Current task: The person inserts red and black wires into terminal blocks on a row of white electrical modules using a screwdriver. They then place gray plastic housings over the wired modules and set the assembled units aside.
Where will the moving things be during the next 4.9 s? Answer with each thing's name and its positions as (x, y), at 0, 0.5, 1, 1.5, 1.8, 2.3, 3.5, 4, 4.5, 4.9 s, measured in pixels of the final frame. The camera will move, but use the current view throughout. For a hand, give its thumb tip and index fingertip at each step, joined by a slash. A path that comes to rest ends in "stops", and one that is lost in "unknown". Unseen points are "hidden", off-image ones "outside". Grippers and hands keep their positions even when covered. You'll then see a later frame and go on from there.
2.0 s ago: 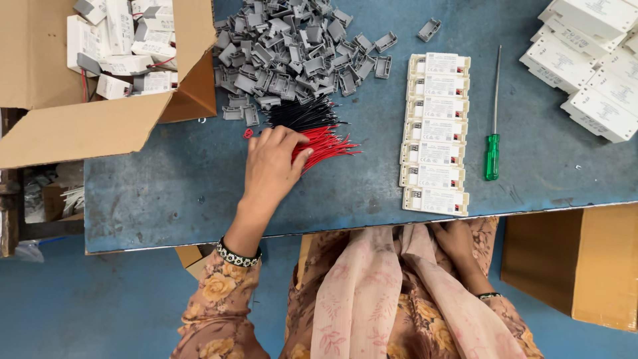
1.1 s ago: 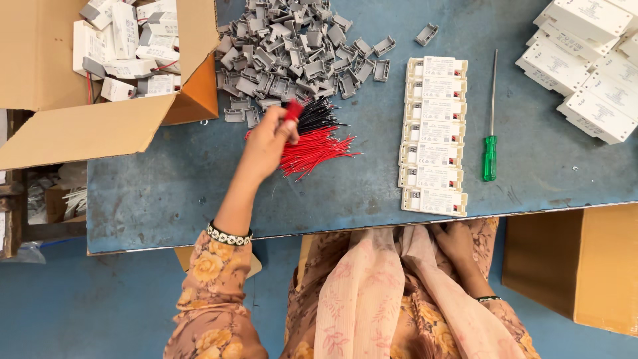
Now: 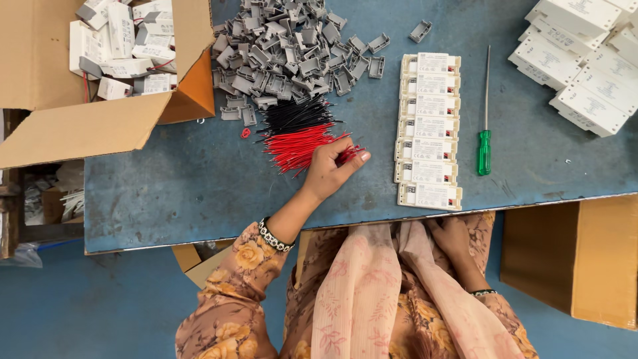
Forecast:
green-handled screwdriver: (486, 121) (486, 121) (486, 121) (512, 124) (612, 155) (590, 180) (531, 200) (528, 197) (506, 199) (500, 200)
small bunch of red wires: (346, 155) (366, 139) (409, 130) (403, 127) (404, 128) (404, 134) (395, 176) stops
left hand: (367, 156)/(342, 164) (366, 140)/(368, 145) (417, 133)/(409, 133) (413, 137)/(410, 133) (410, 140)/(405, 134) (411, 143)/(401, 139) (400, 184)/(395, 177) (401, 183)/(396, 178) (402, 187)/(395, 180) (403, 189)/(397, 182)
right hand: (428, 217)/(434, 217) (439, 232)/(440, 231) (487, 160)/(515, 145) (540, 140)/(546, 139) outside outside/(612, 197) outside/(565, 208) outside/(558, 205) (603, 178)/(522, 207) (598, 180)/(522, 207)

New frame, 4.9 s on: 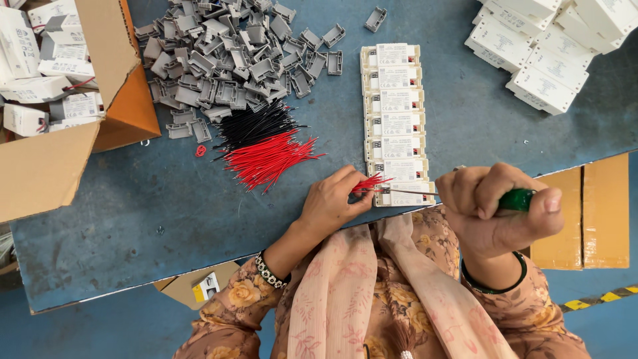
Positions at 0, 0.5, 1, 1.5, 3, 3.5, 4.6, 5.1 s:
green-handled screwdriver: (465, 195) (460, 196) (475, 192) (482, 176) (439, 166) (439, 166) (453, 138) (456, 134)
small bunch of red wires: (365, 184) (365, 185) (363, 177) (349, 155) (356, 161) (355, 164) (360, 132) (361, 128)
single red wire: hidden hidden hidden hidden (370, 167) (370, 169) (351, 171) (351, 171)
left hand: (371, 193)/(364, 185) (373, 193)/(364, 185) (366, 181)/(359, 178) (352, 161)/(352, 154) (361, 167)/(353, 159) (363, 169)/(357, 163) (373, 139)/(361, 135) (370, 134)/(363, 129)
right hand: (565, 194)/(491, 215) (556, 195)/(484, 214) (586, 186)/(502, 212) (597, 172)/(509, 192) (510, 155)/(453, 183) (510, 154)/(453, 181) (552, 116)/(478, 149) (557, 113)/(482, 145)

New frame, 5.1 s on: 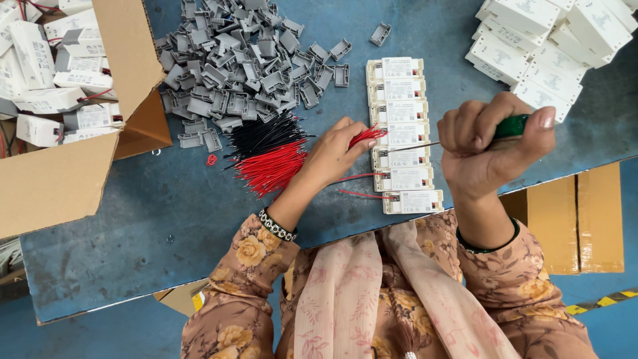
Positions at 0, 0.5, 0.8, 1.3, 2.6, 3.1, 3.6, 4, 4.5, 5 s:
green-handled screwdriver: (463, 139) (461, 138) (459, 136) (447, 138) (469, 102) (461, 104) (455, 106) (453, 105) (447, 104) (447, 107)
small bunch of red wires: (365, 136) (364, 138) (364, 138) (365, 142) (367, 120) stops
left hand: (374, 141)/(366, 136) (370, 150)/(364, 142) (370, 153)/(366, 145) (370, 153)/(360, 143) (376, 131)/(367, 122) stops
right hand: (558, 118)/(485, 150) (555, 115)/(482, 148) (547, 113)/(480, 148) (526, 112)/(464, 148) (570, 67)/(494, 108) (560, 65)/(488, 109) (537, 71)/(473, 111) (533, 72)/(471, 113) (526, 76)/(465, 115) (523, 77)/(465, 114)

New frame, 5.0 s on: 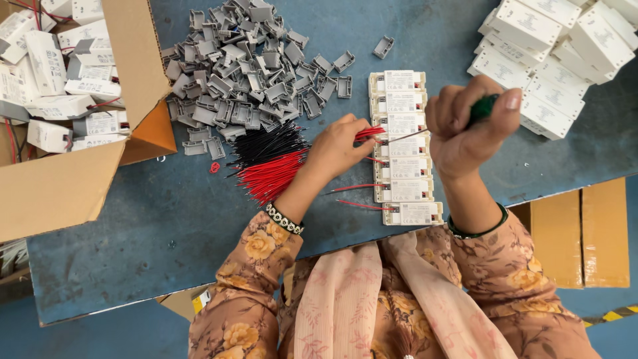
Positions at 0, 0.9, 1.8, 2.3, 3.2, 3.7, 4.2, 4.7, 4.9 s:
green-handled screwdriver: (446, 123) (468, 89) (447, 85) (464, 69) (450, 56) (444, 54) (434, 58) (453, 34) (452, 25)
small bunch of red wires: (367, 133) (366, 112) (370, 113) (358, 96) (365, 89) (366, 89) (368, 93) (366, 72) (370, 59)
single red wire: (377, 141) (362, 130) stops
single red wire: hidden hidden (381, 114) (360, 107) stops
single red wire: hidden hidden hidden hidden (376, 90) (375, 89) (375, 93) (364, 84) (364, 84)
left hand: (372, 143)/(364, 136) (373, 119)/(366, 108) (376, 124)/(370, 118) (364, 97)/(357, 100) (368, 101)/(365, 96) (369, 101)/(365, 94) (371, 102)/(364, 95) (366, 76)/(361, 78) (370, 61)/(368, 59)
right hand: (520, 97)/(463, 129) (573, 48)/(499, 90) (514, 45)/(460, 91) (564, 22)/(488, 71) (533, 2)/(473, 54) (514, 3)/(463, 55) (497, 13)/(451, 59) outside/(481, 30) outside/(477, 18)

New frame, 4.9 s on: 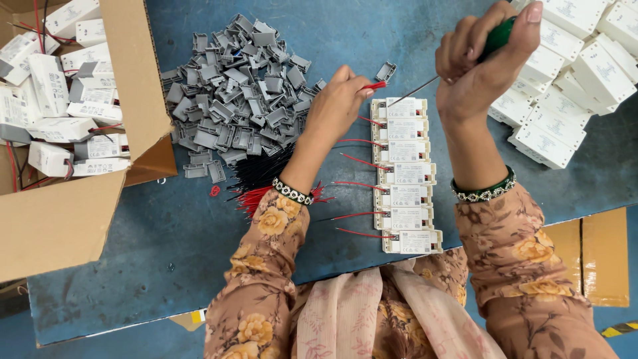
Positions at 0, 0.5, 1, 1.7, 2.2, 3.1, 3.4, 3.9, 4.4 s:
green-handled screwdriver: (455, 66) (444, 62) (447, 59) (431, 64) (432, 63) (474, 79) (484, 116) (485, 133) (469, 103)
small bunch of red wires: (371, 87) (366, 93) (368, 94) (370, 95) (372, 96) (331, 50) (295, 160) hidden hidden
single red wire: hidden (377, 101) (377, 102) (378, 103) (379, 103) (356, 91) stops
left hand: (370, 90)/(369, 87) (368, 100)/(362, 94) (369, 100)/(363, 94) (373, 104)/(364, 97) (374, 105)/(364, 97) (327, 57)/(330, 65) (299, 168)/(290, 165) (308, 165)/(300, 154) (377, 111)/(372, 105)
right hand: (543, 16)/(479, 59) (522, 9)/(467, 51) (527, 6)/(471, 50) (495, 15)/(450, 54) (498, 10)/(451, 54) (589, 41)/(505, 73) (612, 84)/(523, 114) (610, 100)/(520, 128) (573, 57)/(503, 89)

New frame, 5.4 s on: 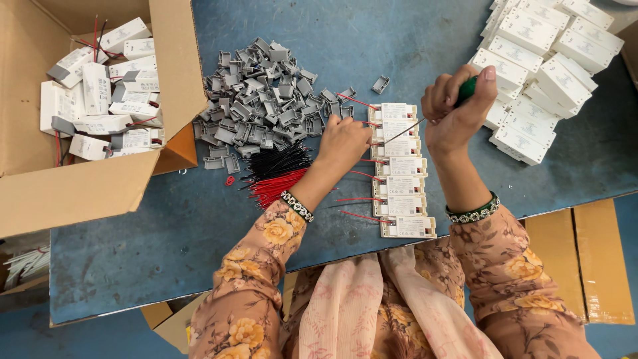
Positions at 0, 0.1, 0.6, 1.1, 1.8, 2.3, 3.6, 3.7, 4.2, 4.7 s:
green-handled screwdriver: (434, 113) (433, 112) (463, 124) (535, 197) (538, 202) (548, 217) (463, 227) (462, 227) (475, 225) (467, 223)
small bunch of black wires: hidden hidden hidden (279, 157) (269, 129) (379, 216) (388, 221) stops
single red wire: (374, 145) (374, 144) (357, 147) stops
left hand: (368, 144)/(365, 140) (365, 141)/(364, 141) (349, 120)/(342, 115) (285, 165)/(276, 152) (275, 132)/(273, 132) (383, 221)/(377, 213) (386, 227)/(379, 222) stops
right hand: (495, 69)/(456, 104) (494, 68)/(456, 103) (543, 101)/(483, 131) (633, 182)/(581, 195) (635, 208)/(574, 209) outside/(570, 228) (540, 227)/(487, 245) (537, 226)/(486, 247) (561, 221)/(501, 242) (548, 216)/(490, 238)

